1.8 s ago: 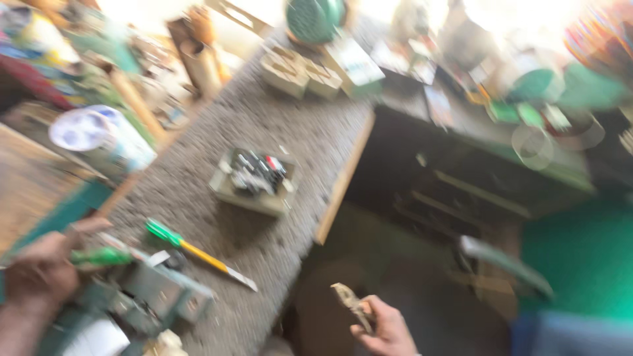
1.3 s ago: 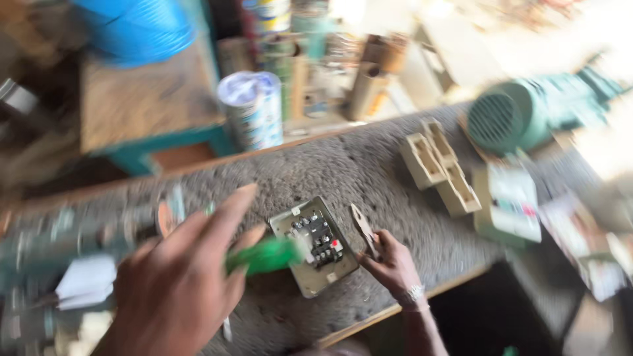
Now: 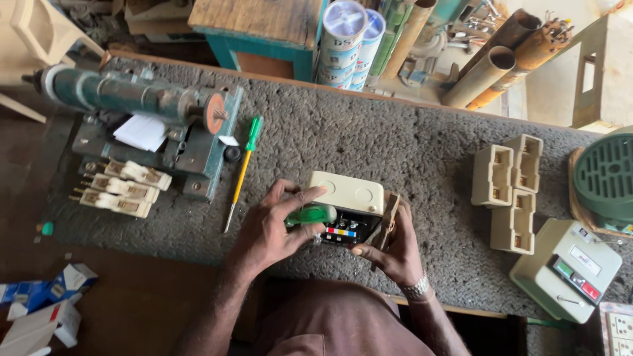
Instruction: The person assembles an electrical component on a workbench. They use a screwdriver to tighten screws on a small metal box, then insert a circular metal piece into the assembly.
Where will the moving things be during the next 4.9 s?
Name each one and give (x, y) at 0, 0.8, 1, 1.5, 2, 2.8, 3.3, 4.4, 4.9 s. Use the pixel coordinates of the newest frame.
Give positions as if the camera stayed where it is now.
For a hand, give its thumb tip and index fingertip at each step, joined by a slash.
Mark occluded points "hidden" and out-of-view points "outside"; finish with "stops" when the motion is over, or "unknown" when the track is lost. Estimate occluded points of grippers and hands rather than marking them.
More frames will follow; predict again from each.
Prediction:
beige metal starter box with contactor: (345, 208) (339, 215) (340, 215) (338, 217) (337, 224) (337, 226) (340, 228) (327, 209) (320, 186)
long green-handled steel screwdriver: (302, 217) (310, 238) (309, 241) (308, 246) (199, 225) (295, 110) (363, 168) (368, 164) (360, 151)
metal combination pliers: (387, 224) (389, 227) (389, 226) (389, 226) (388, 231) (388, 234) (385, 235) (424, 248) (391, 241)
left hand: (316, 231)/(318, 187) (320, 247)/(312, 194) (319, 248)/(313, 195) (329, 264)/(302, 191) (137, 215)/(195, 151) (304, 163)/(341, 138) (331, 187)/(363, 173) (339, 171)/(350, 164) (353, 156)/(354, 152)
right hand: (353, 250)/(379, 198) (362, 240)/(380, 215) (363, 242)/(379, 214) (364, 246)/(381, 213) (364, 255)/(377, 215) (364, 255)/(378, 212) (360, 256)/(376, 212) (406, 243)/(414, 234) (381, 254)/(376, 227)

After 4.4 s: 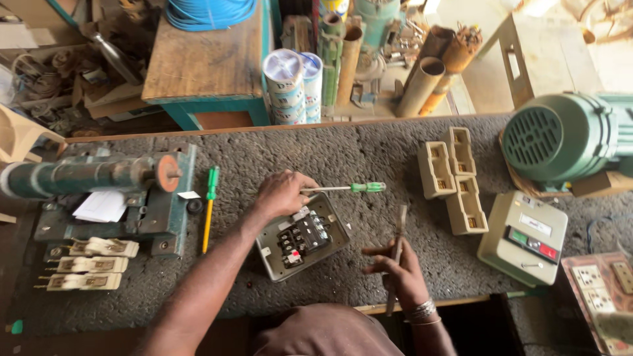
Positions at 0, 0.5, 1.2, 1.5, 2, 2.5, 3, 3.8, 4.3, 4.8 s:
beige metal starter box with contactor: (302, 238) (290, 218) (283, 211) stops
long green-handled steel screwdriver: (331, 189) (320, 179) (423, 207) (490, 226) (408, 225) (411, 226) (409, 221) (404, 217) (401, 216) (417, 230)
metal combination pliers: (397, 257) (362, 256) (422, 295) (416, 306) (415, 286) (417, 284) (419, 277) (488, 246) (578, 269) (528, 257)
left hand: (307, 201)/(316, 192) (315, 185)/(315, 181) (568, 222)/(587, 220) (494, 235)/(495, 220) (430, 235)/(444, 218) (430, 231)/(446, 219) (424, 225)/(441, 218) (424, 219)/(438, 209) (421, 220)/(435, 210) (436, 237)/(452, 226)
right hand: (379, 256)/(386, 246) (354, 271)/(345, 246) (409, 300)/(416, 285) (412, 293)/(413, 278) (403, 284)/(406, 274) (404, 280)/(405, 267) (408, 283)/(414, 260) (474, 274)/(495, 223) (499, 271)/(520, 224) (495, 279)/(545, 235)

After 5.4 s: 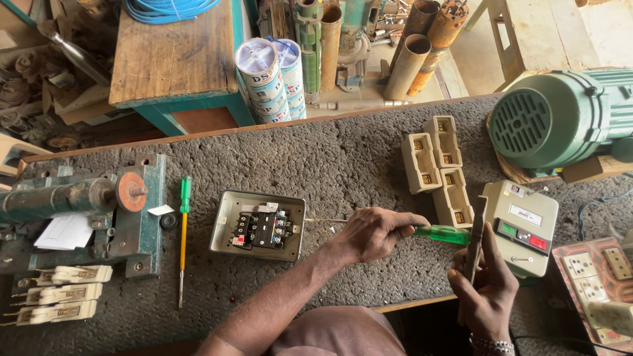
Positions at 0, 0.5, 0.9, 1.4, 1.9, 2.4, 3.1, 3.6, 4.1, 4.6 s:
long green-handled steel screwdriver: (391, 227) (389, 225) (380, 221) (389, 229) (376, 222) (378, 220) (376, 223) (366, 211) (365, 208) (360, 207)
metal combination pliers: (474, 252) (474, 247) (589, 291) (506, 257) (463, 249) (458, 242) (490, 271) (444, 252) (448, 235) (573, 283)
left hand: (399, 229)/(425, 225) (394, 226)/(424, 222) (395, 219)/(417, 216) (408, 230)/(428, 229) (396, 221)/(412, 217) (389, 220)/(413, 215) (401, 222)/(416, 221) (385, 209)/(404, 201) (388, 207)/(402, 199) (377, 204)/(394, 193)
right hand: (452, 273)/(489, 226) (456, 270)/(482, 220) (526, 267)/(559, 240) (477, 277)/(516, 232) (444, 272)/(475, 223) (438, 268)/(465, 218) (463, 288)/(499, 243) (427, 276)/(449, 230) (429, 262)/(452, 212) (465, 274)/(490, 242)

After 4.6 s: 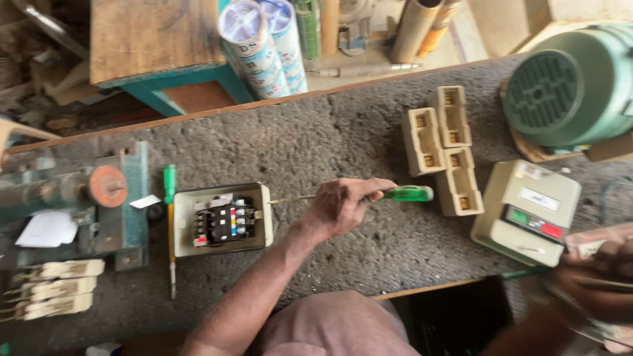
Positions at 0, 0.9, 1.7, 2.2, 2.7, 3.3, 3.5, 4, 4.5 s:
long green-handled steel screwdriver: (354, 197) (359, 198) (354, 200) (355, 202) (357, 211) (350, 230) (349, 231) (342, 231) (326, 217)
metal combination pliers: (598, 280) (410, 233) (549, 237) (451, 237) (455, 247) (431, 270) (434, 271) (534, 319) (491, 296)
left hand: (373, 193)/(391, 182) (389, 200)/(396, 189) (381, 205)/(391, 195) (384, 212)/(395, 199) (388, 225)/(400, 210) (383, 253)/(395, 237) (383, 256)/(395, 238) (378, 254)/(390, 238) (365, 238)/(374, 224)
right hand: (473, 265)/(503, 230) (395, 259)/(416, 210) (504, 258)/(547, 218) (426, 261)/(466, 209) (425, 268)/(467, 219) (404, 288)/(448, 245) (405, 286)/(452, 248) (471, 304)/(517, 273) (456, 307)/(522, 272)

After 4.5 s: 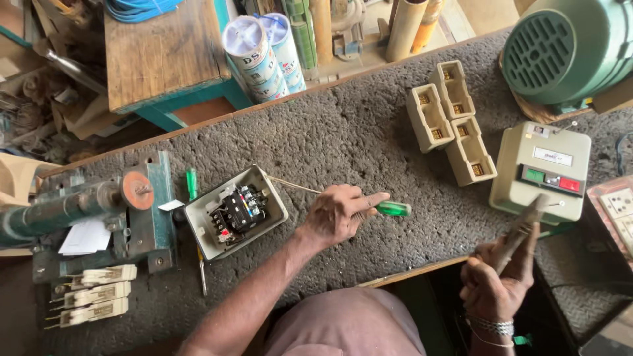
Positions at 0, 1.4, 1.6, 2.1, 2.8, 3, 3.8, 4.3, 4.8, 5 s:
long green-handled steel screwdriver: (338, 195) (334, 137) (328, 123) (358, 178) (356, 179) (341, 212) (334, 210) (338, 153) (332, 137) (328, 131)
metal combination pliers: (507, 247) hidden hidden hidden hidden (317, 234) stops
left hand: (378, 210)/(386, 196) (259, 175)/(263, 169) stops
right hand: (475, 264)/(534, 221) (375, 93)/(358, 117) (363, 65)/(348, 89) (419, 156)/(394, 176) (411, 153)/(392, 178) (384, 209)/(375, 226) (370, 203)/(352, 208) (364, 117)/(356, 134) (351, 96)/(350, 110) (342, 89)/(345, 105)

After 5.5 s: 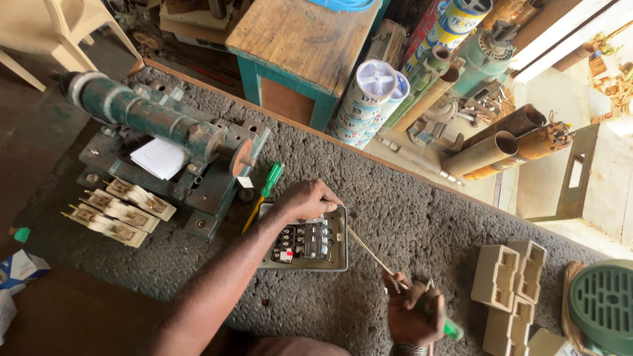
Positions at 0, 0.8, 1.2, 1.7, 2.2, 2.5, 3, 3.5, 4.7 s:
beige metal starter box with contactor: (304, 238) (306, 239) (309, 240) (309, 245) (331, 264) (339, 292) stops
long green-handled steel screwdriver: (405, 285) (416, 205) (419, 241) (419, 214) (528, 313) (442, 285) (406, 279) (390, 287) (470, 238)
left hand: (335, 208)/(341, 204) (334, 206)/(341, 203) (335, 209)/(344, 204) (334, 208)/(342, 204) (329, 215)/(336, 202) (329, 243)/(334, 231) (326, 249)/(335, 231) (327, 247)/(335, 234) (333, 243)/(328, 235)
right hand: (442, 297)/(425, 303) (452, 181)/(449, 197) (462, 226)/(453, 247) (450, 187)/(447, 205) outside/(567, 332) (539, 333)/(480, 285) (468, 315)/(403, 288) (449, 319)/(395, 293) (471, 205)/(461, 225)

